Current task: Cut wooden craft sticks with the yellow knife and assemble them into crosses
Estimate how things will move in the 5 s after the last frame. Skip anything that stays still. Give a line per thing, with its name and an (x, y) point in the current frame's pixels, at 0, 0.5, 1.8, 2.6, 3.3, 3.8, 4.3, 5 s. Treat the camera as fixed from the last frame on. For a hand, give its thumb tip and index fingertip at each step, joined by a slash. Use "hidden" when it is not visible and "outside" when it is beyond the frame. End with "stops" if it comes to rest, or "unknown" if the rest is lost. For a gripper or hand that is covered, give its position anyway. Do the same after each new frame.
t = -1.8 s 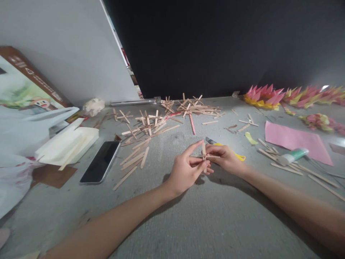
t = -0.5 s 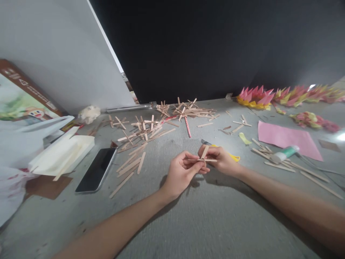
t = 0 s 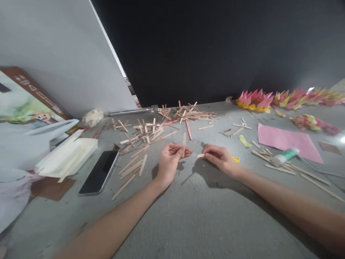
yellow utility knife: (221, 152) (221, 152) (205, 152) (204, 157) stops
wooden craft stick: (184, 145) (193, 157) (188, 149) (194, 154) stops
wooden craft stick: (204, 155) (203, 177) stops
left hand: (187, 147)/(180, 148) (199, 158)/(196, 155) (189, 149)/(190, 157) (196, 156)/(197, 163) stops
right hand: (205, 154)/(203, 159) (202, 157)/(197, 159) (207, 154)/(199, 151) (206, 157)/(198, 157) stops

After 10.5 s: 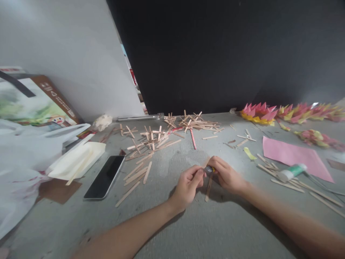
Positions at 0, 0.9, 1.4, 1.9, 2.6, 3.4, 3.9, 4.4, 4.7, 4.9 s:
yellow utility knife: (212, 170) (212, 169) (212, 169) (212, 169) (211, 169) (211, 169) (207, 164) (208, 162) (207, 163) (207, 164)
wooden craft stick: (204, 166) (203, 167) (204, 167) (204, 166) (202, 166) (202, 165) (193, 160) stops
left hand: (202, 169)/(205, 178) (203, 168)/(204, 176) (204, 169)/(205, 177) (204, 169)/(205, 178) (203, 168)/(203, 176) (201, 167)/(203, 175) (195, 161)/(196, 166) (196, 162)/(197, 158) (196, 163)/(196, 159) (197, 163)/(197, 163)
right hand: (214, 169)/(207, 172) (214, 170)/(206, 169) (213, 170)/(206, 171) (214, 170)/(207, 171) (213, 169)/(205, 170) (212, 169)/(205, 169) (210, 166)/(202, 165) (211, 163)/(203, 161) (210, 164)/(202, 162) (209, 167)/(201, 163)

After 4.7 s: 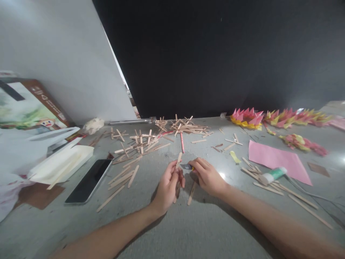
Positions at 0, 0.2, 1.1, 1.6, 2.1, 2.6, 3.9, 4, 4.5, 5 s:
left hand: (180, 168)/(182, 164) (180, 168)/(182, 168) (179, 165)/(180, 174) (180, 165)/(180, 173) (180, 166)/(183, 170) (183, 168)/(179, 175) (181, 167)/(182, 172) stops

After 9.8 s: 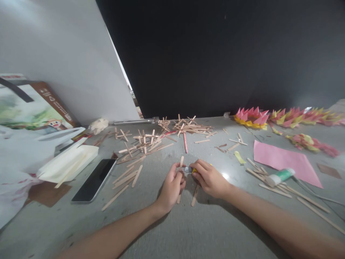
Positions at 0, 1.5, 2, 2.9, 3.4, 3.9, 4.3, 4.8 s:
yellow utility knife: (194, 170) (201, 188) (200, 194) (201, 193) (201, 194) (202, 195) (204, 194) (210, 165)
right hand: (194, 173)/(188, 170) (192, 167)/(191, 179) (188, 174)/(188, 183) (187, 174)/(188, 183) (187, 174)/(188, 183) (186, 174)/(190, 185) (188, 173)/(190, 184) (210, 152)/(205, 157)

